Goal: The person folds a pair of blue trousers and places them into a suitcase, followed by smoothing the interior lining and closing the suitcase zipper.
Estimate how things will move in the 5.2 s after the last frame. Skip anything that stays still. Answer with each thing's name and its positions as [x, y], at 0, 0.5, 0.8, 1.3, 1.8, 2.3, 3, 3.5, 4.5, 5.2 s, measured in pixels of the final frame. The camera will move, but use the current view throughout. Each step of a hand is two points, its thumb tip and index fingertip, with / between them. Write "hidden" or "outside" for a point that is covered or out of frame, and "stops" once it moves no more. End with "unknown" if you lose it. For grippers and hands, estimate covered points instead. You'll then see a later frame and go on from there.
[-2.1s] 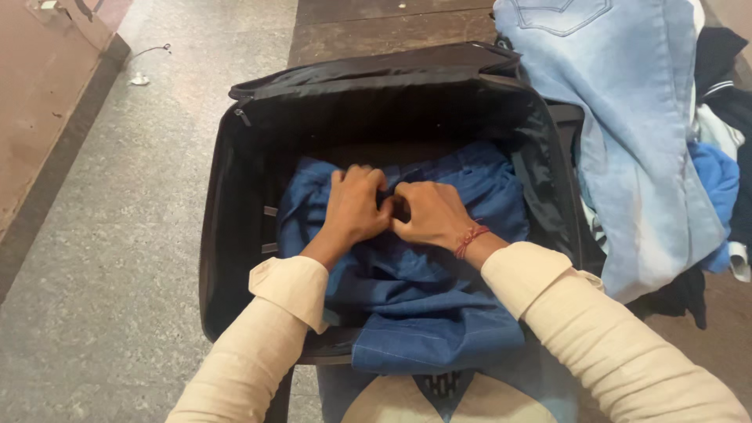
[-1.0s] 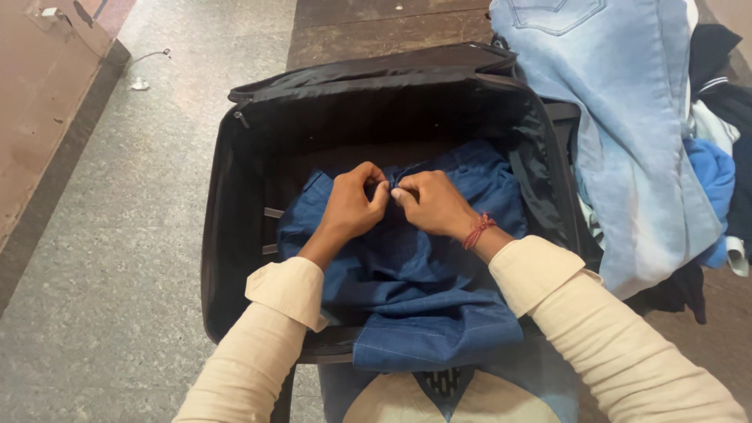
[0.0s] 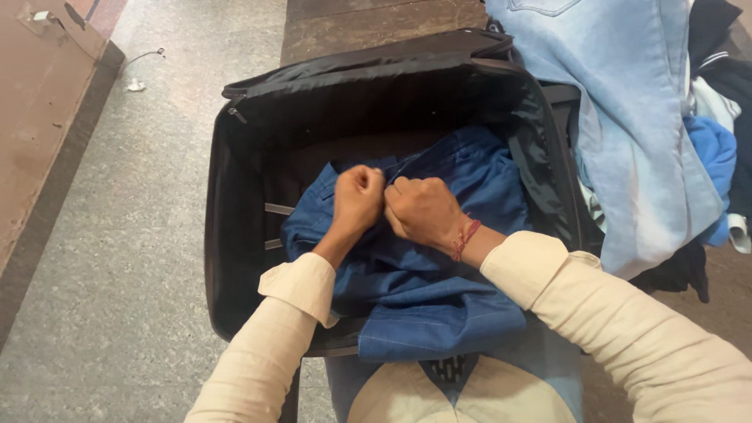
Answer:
dark blue trousers: [409, 253] [405, 243] [406, 244] [407, 245] [412, 245] [405, 246] [406, 251] [404, 243] [414, 226] [413, 227]
left hand: [378, 169]/[379, 188] [383, 186]/[381, 191] [388, 188]/[387, 193] [352, 151]/[348, 167] [374, 172]/[366, 170] [385, 174]/[382, 179] [372, 165]/[366, 170] [379, 177]/[356, 157] [354, 232]/[333, 183] [319, 176]/[314, 155]
right hand: [388, 206]/[401, 206] [425, 178]/[432, 177] [394, 204]/[417, 196] [403, 196]/[412, 195] [424, 147]/[430, 148] [383, 205]/[391, 170] [395, 214]/[395, 213] [402, 203]/[408, 187] [494, 94]/[505, 82] [468, 101]/[481, 111]

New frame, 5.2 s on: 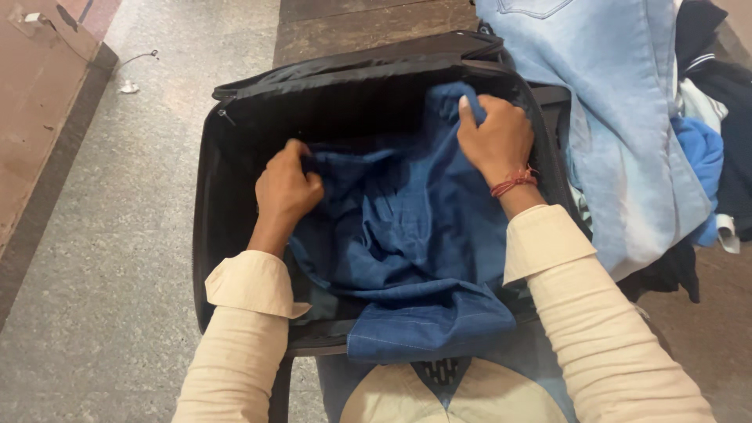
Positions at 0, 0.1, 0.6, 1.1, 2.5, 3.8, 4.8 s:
dark blue trousers: [405, 229] [406, 222] [402, 226] [392, 254] [388, 224] [399, 201] [395, 212]
left hand: [310, 179]/[306, 157] [313, 155]/[296, 127] [292, 137]/[290, 147] [363, 165]/[363, 170] [372, 160]/[360, 144] [329, 154]/[328, 126] [374, 177]/[356, 133]
right hand: [459, 103]/[472, 113] [469, 86]/[475, 99] [456, 100]/[462, 132] [367, 226]/[364, 180] [364, 206]/[381, 134] [419, 138]/[412, 140] [388, 194]/[375, 137]

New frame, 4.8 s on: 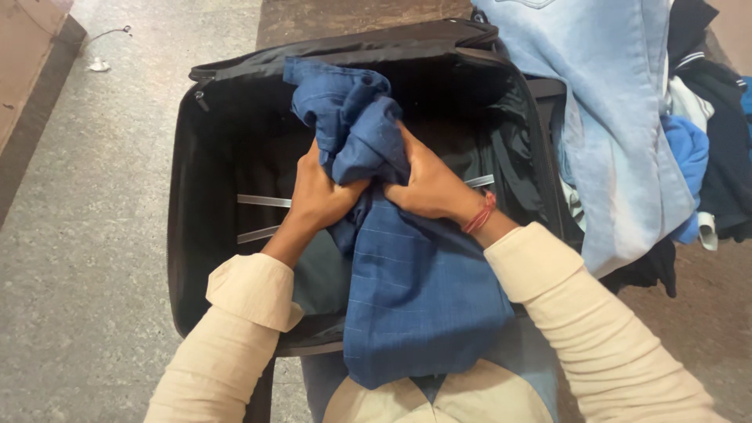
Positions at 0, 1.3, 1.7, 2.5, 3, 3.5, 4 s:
dark blue trousers: [388, 206] [356, 141] [358, 146] [382, 137] [362, 173] [370, 178] [348, 172]
left hand: [368, 170]/[350, 123] [358, 162]/[342, 121] [359, 171]/[347, 127] [332, 138]/[331, 117] [293, 133]/[301, 111] [380, 194]/[349, 124] [258, 103]/[263, 107]
right hand: [382, 188]/[369, 127] [416, 148]/[415, 113] [417, 153]/[416, 126] [474, 106]/[460, 64] [398, 200]/[405, 145] [381, 137]/[369, 145] [401, 202]/[414, 165]

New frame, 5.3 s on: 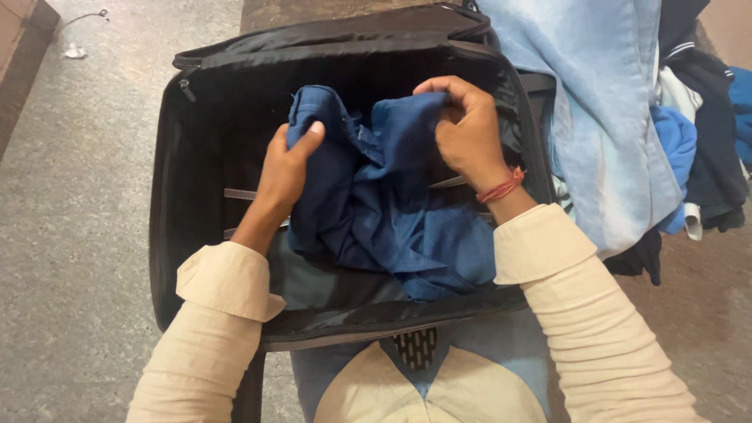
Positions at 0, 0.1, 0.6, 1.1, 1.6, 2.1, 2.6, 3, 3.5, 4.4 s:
dark blue trousers: [382, 200] [377, 201] [375, 204] [371, 181] [380, 188] [381, 183] [369, 207] [381, 185] [379, 183] [369, 212]
left hand: [316, 123]/[318, 129] [332, 137]/[324, 135] [324, 123]/[329, 147] [216, 105]/[225, 127] [276, 131]/[275, 136] [256, 119]/[255, 112] [254, 129]/[237, 118] [268, 129]/[238, 132] [274, 120]/[284, 128] [365, 153]/[363, 137]
right hand: [436, 115]/[422, 96] [406, 122]/[416, 100] [393, 151]/[390, 120] [467, 91]/[479, 102] [472, 105]/[470, 66] [494, 87]/[478, 71] [433, 173]/[431, 132] [474, 86]/[471, 77] [456, 90]/[448, 85] [375, 181]/[368, 133]

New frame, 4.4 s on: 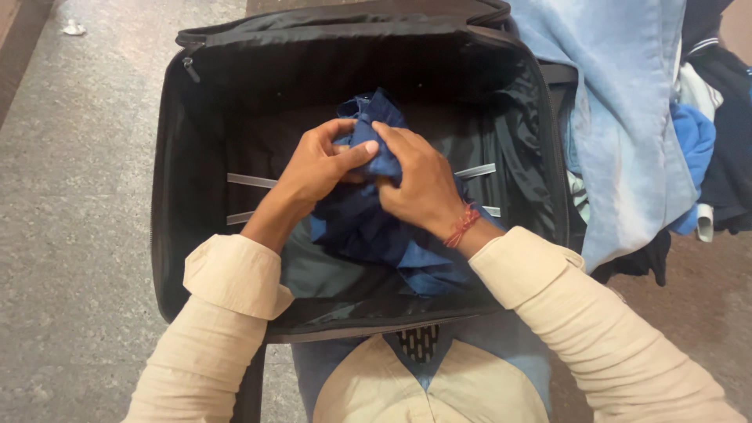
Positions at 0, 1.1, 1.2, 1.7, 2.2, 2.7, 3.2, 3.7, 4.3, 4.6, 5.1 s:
dark blue trousers: [374, 206] [378, 200] [380, 201] [356, 167] [280, 165] [299, 124] [390, 173] [418, 224] [384, 163] [371, 161] [382, 192]
left hand: [372, 145]/[370, 128] [331, 119]/[341, 114] [368, 148]/[356, 116] [307, 148]/[320, 72] [141, 90]/[80, 81] [120, 95]/[38, 98] [324, 121]/[301, 70] [385, 209]/[407, 164] [330, 133]/[333, 101] [312, 119]/[312, 96] [323, 146]/[357, 137]
right hand: [381, 174]/[376, 124] [349, 205]/[376, 104] [356, 195]/[380, 101] [411, 135]/[389, 140] [380, 275]/[347, 229] [485, 164]/[481, 143] [425, 155]/[424, 120] [402, 149]/[413, 119] [426, 181]/[418, 147] [416, 242]/[383, 148] [413, 279]/[424, 155]

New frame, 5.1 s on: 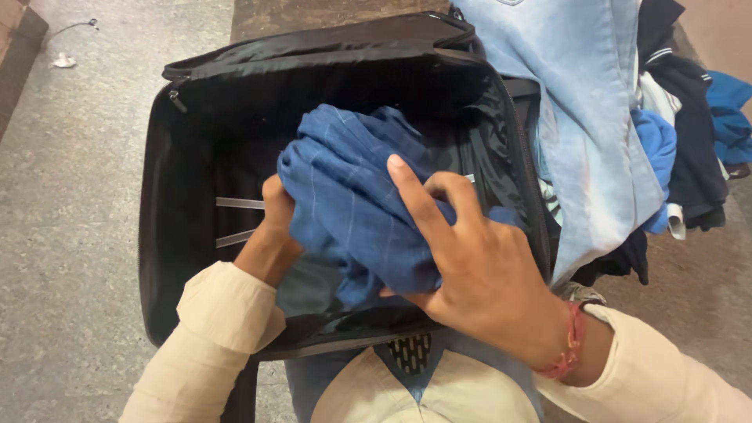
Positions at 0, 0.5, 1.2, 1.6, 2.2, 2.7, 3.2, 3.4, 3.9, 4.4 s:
dark blue trousers: [362, 202] [454, 253] [383, 175] [348, 199] [332, 207] [342, 217] [361, 218] stops
left hand: [304, 160]/[338, 151] [384, 284]/[438, 153] [344, 180]/[344, 115] [315, 198]/[322, 156] [246, 130]/[218, 103] [290, 169]/[308, 139] [356, 195]/[347, 172] [337, 180]/[341, 177] [312, 170]/[314, 173] [326, 174]/[330, 173]
right hand: [393, 285]/[394, 165] [479, 298]/[461, 251] [426, 188]/[374, 163] [413, 222]/[371, 183] [431, 275]/[414, 238] [360, 215]/[356, 148] [377, 172]/[364, 180] [376, 175]/[373, 186] [385, 182]/[393, 168] [377, 176]/[369, 190]

